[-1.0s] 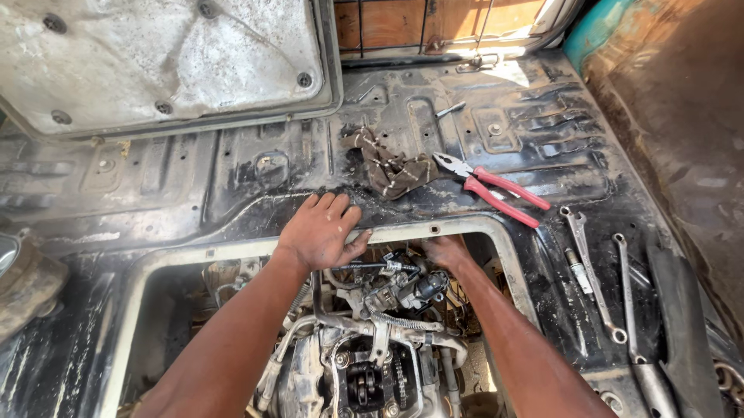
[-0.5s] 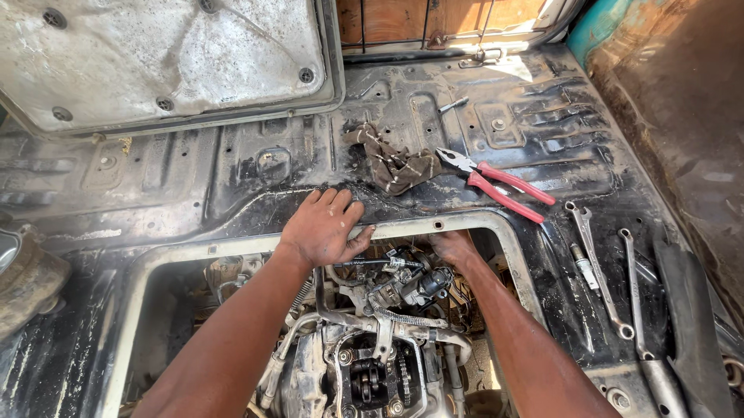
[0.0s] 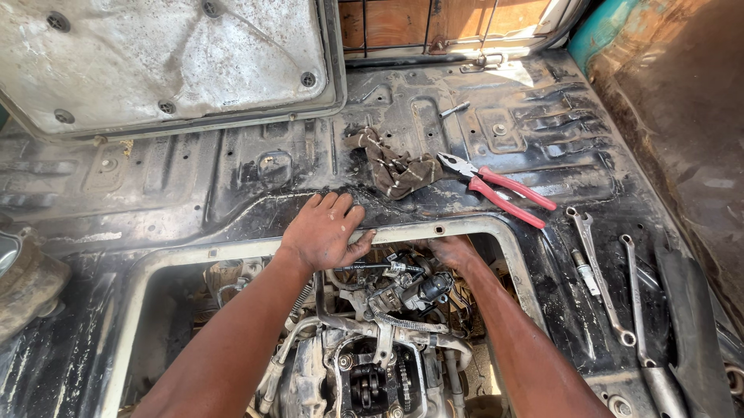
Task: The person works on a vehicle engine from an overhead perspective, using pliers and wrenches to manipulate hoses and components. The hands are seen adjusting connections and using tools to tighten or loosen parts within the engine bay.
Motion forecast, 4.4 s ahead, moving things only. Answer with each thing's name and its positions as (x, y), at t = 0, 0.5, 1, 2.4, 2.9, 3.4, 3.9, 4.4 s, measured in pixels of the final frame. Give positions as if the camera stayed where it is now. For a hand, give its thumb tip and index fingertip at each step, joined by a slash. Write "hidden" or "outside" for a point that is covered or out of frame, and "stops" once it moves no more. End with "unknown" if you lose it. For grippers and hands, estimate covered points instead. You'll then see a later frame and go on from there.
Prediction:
left hand: (369, 234)/(352, 216) (368, 235)/(352, 216) (367, 232)/(350, 215) (366, 231)/(350, 213) (366, 232)/(350, 212) (366, 231)/(350, 212) (366, 232)/(349, 212) (379, 231)/(362, 231)
right hand: (418, 240)/(413, 232) (406, 248)/(413, 245) (405, 255)/(410, 247) (408, 245)/(399, 249) (408, 242)/(407, 245) (415, 245)/(412, 245) (412, 241)/(413, 238) (422, 235)/(416, 226)

